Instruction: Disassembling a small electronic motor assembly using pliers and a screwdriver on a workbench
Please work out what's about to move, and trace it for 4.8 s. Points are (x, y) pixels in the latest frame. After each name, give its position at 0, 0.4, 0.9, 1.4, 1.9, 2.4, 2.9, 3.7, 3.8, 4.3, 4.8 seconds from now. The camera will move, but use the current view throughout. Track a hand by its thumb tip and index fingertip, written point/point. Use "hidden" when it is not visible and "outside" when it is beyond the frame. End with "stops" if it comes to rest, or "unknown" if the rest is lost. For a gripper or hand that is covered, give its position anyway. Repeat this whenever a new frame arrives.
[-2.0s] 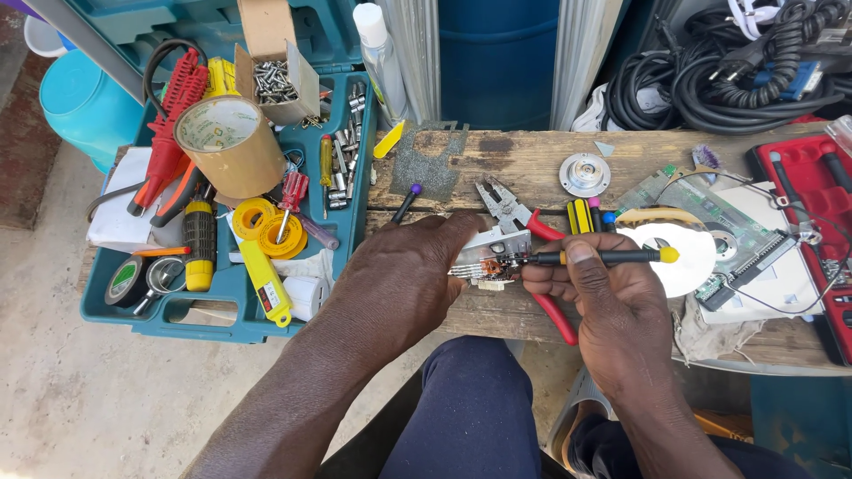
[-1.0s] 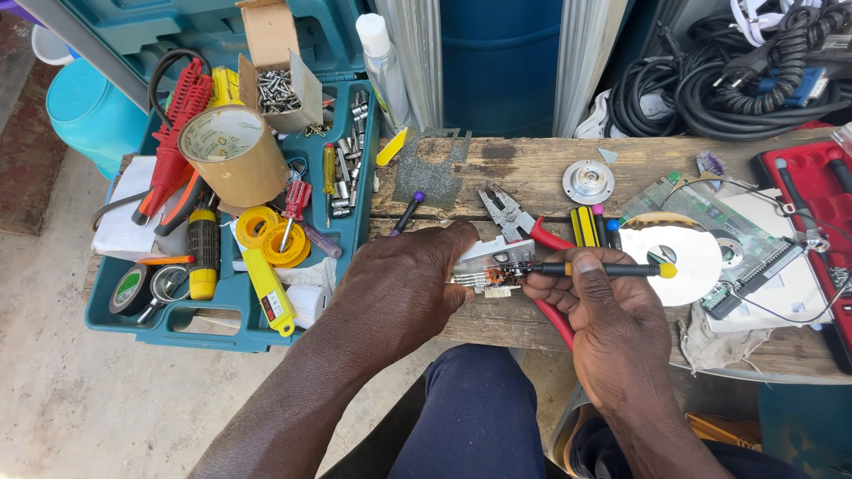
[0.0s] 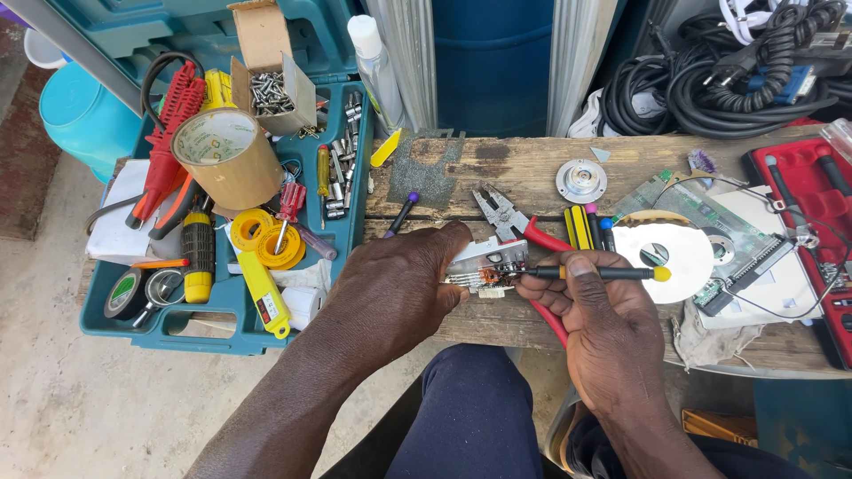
black precision screwdriver with yellow cap: (595, 273) (601, 276) (598, 277) (597, 279) (647, 279) (544, 291) (556, 296) (550, 307) (564, 302) (581, 282) (619, 286)
metal hard drive chassis with actuator assembly: (485, 267) (485, 268) (485, 269) (484, 269) (488, 259) (487, 261) (488, 263) (488, 261) (488, 261) (497, 251) (499, 261)
left hand: (459, 296)/(466, 251) (461, 298)/(463, 254) (460, 299)/(462, 254) (456, 301)/(459, 260) (464, 287)/(459, 255) (466, 289)/(458, 254) (468, 291)/(454, 262) (466, 290)/(458, 254) (468, 288)/(465, 248) (510, 279)/(484, 244) (479, 273)/(490, 237)
right hand: (578, 262)/(570, 265) (578, 265)/(576, 266) (572, 265)/(569, 266) (565, 278)/(553, 269) (619, 266)/(606, 259) (501, 295)/(506, 281) (512, 298)/(529, 281) (489, 308)/(515, 279) (497, 308)/(516, 284) (529, 279)/(516, 266) (600, 269)/(575, 287)

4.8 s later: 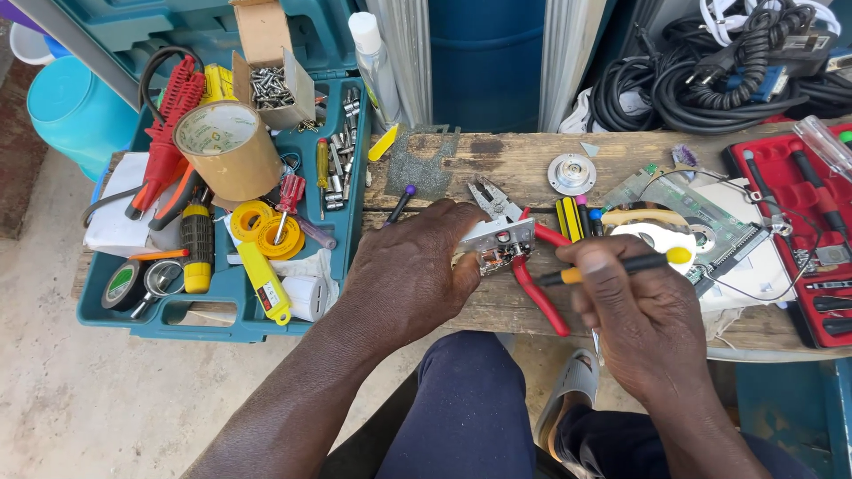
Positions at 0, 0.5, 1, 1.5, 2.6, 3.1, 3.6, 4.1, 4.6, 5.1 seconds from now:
black precision screwdriver with yellow cap: (610, 267) (573, 288) (566, 293) (542, 359) hidden hidden hidden hidden hidden hidden
left hand: (476, 257)/(486, 224) (476, 261)/(489, 216) (477, 260)/(484, 221) (481, 257)/(492, 213) (479, 247)/(499, 211) (469, 255)/(476, 221) (469, 244)/(474, 206) stops
right hand: (592, 251)/(568, 270) (586, 300)/(558, 268) (571, 302)/(561, 292) (536, 336)/(527, 329) (527, 290)/(502, 282) (518, 268)/(507, 272) (497, 289)/(516, 288) (473, 301)/(518, 287) (474, 281)/(517, 285) (470, 278)/(514, 284)

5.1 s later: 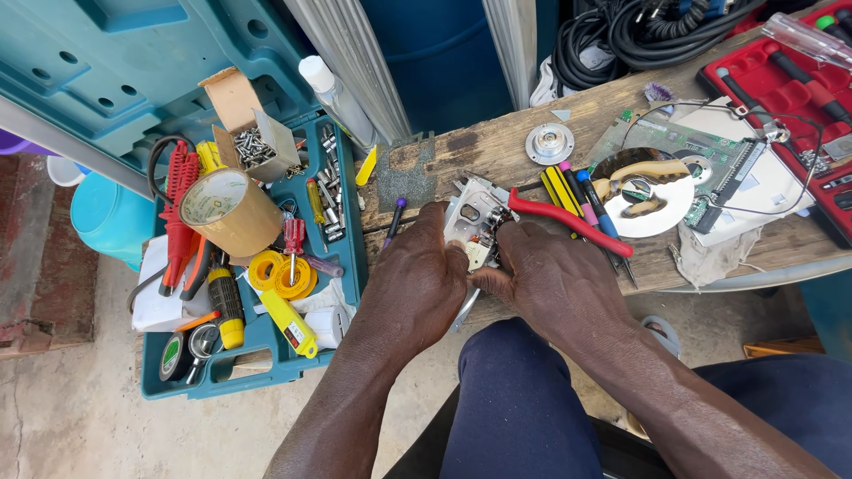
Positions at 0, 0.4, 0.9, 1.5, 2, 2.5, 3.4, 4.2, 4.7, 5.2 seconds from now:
black precision screwdriver with yellow cap: hidden hidden (532, 253) (536, 322) (532, 279) (544, 284) (559, 286) (558, 313) (554, 310) (549, 307)
metal hard drive chassis with actuator assembly: (473, 237) (472, 236) (472, 233) (471, 236) (475, 236) (477, 250) (477, 252) (479, 259) stops
left hand: (454, 241)/(451, 203) (454, 242)/(450, 208) (449, 240)/(447, 191) (438, 239)/(436, 193) (459, 254)/(483, 234) (467, 264)/(471, 252) (461, 260)/(479, 234) (466, 275)/(484, 251) (463, 259)/(492, 235) (463, 256)/(495, 226)
right hand: (467, 272)/(513, 267) (469, 268)/(515, 267) (501, 260)/(499, 263) (491, 269)/(490, 275) (496, 263)/(498, 274) (498, 270)/(488, 262) (505, 265)/(503, 239) (501, 290)/(503, 281) (489, 282)/(484, 263) (489, 290)/(483, 266)

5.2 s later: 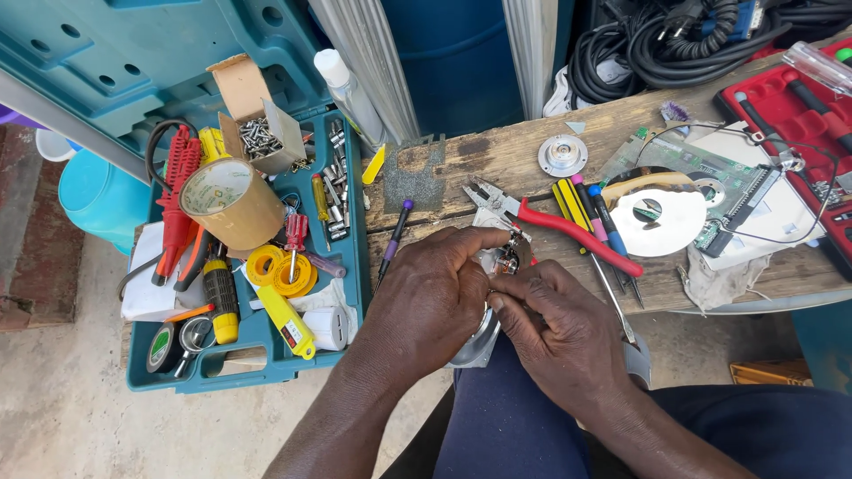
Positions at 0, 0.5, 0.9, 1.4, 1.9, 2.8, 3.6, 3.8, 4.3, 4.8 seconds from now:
black precision screwdriver with yellow cap: (556, 322) (551, 319) (553, 314) (552, 312) (550, 312) (563, 313) (584, 313) (582, 318) (619, 289) (597, 296)
metal hard drive chassis with actuator assembly: (493, 270) (511, 264) (511, 262) (512, 262) (513, 261) (515, 267) (513, 274) (519, 284) stops
left hand: (473, 266)/(506, 237) (490, 265)/(511, 224) (491, 267)/(510, 224) (493, 268)/(509, 223) (490, 267)/(508, 222) (488, 263)/(508, 211) (493, 259)/(517, 231) (495, 283)/(529, 233) (500, 255)/(519, 224) (498, 262)/(524, 230)
right hand: (496, 301)/(491, 277) (517, 292)/(505, 281) (517, 292)/(505, 285) (515, 291)/(506, 291) (515, 292)/(506, 291) (510, 294)/(519, 302) (533, 278)/(529, 277) (536, 255)/(531, 254) (589, 234)/(562, 235) (561, 293)/(563, 300)

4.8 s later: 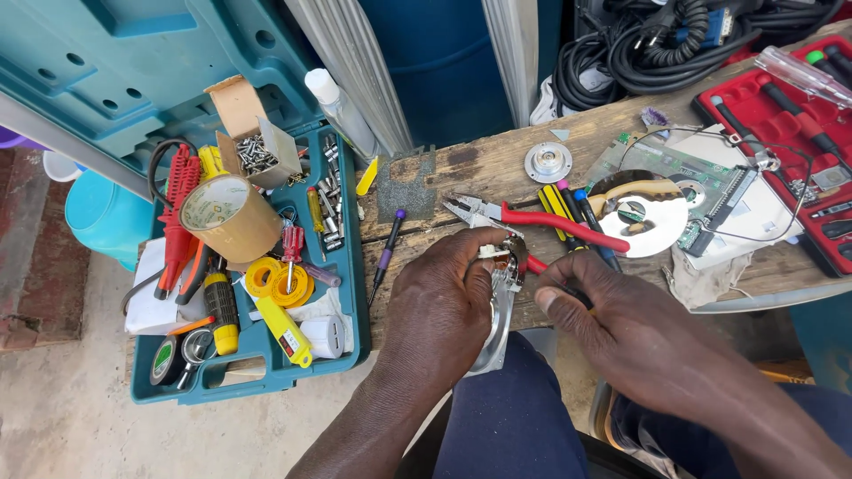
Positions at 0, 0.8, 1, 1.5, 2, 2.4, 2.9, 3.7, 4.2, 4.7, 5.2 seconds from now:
black precision screwdriver with yellow cap: (580, 298) (560, 310) (557, 311) (562, 312) (568, 313) (566, 311) (565, 312) (583, 307) (565, 301) (562, 296) (559, 294)
metal hard drive chassis with actuator assembly: (502, 290) (499, 289) (497, 288) (496, 287) (503, 287) (500, 286) (505, 283) (487, 254) (484, 273) stops
left hand: (483, 267)/(507, 235) (484, 269)/(501, 232) (481, 268)/(498, 231) (484, 271)/(499, 234) (487, 270)/(505, 232) (482, 271)/(499, 246) (478, 274)/(497, 249) (463, 314)/(493, 285) (449, 319)/(482, 293) stops
right hand: (545, 296)/(549, 303) (526, 306)/(507, 294) (525, 306)/(504, 294) (528, 307)/(511, 300) (532, 308)/(514, 300) (531, 306)/(515, 298) (528, 305)/(513, 295) (555, 304)/(536, 293) (543, 304)/(532, 287) stops

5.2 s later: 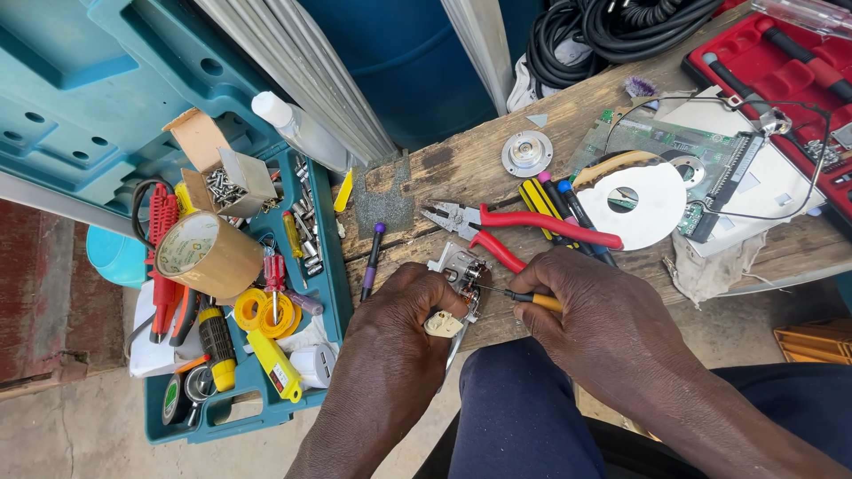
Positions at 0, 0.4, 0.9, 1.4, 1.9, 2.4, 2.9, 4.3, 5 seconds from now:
black precision screwdriver with yellow cap: (546, 302) (545, 304) (544, 304) (542, 305) (539, 310) (536, 307) (536, 306) (528, 309) (519, 309)
metal hard drive chassis with actuator assembly: (461, 291) (458, 291) (457, 291) (457, 291) (459, 292) (459, 292) (457, 292) (435, 306) (439, 304)
left hand: (431, 349)/(460, 319) (432, 352)/(460, 320) (434, 350)/(461, 321) (433, 349)/(460, 319) (437, 350)/(464, 320) (435, 349)/(463, 319) (439, 348)/(461, 317) (432, 325)/(432, 304) (431, 324)/(433, 307)
right hand: (528, 314)/(521, 294) (528, 314)/(519, 296) (527, 313)/(520, 299) (524, 315)/(513, 298) (520, 314)/(512, 305) (520, 313)/(510, 298) (517, 313)/(511, 298) (540, 333)/(508, 291) (526, 324)/(500, 293)

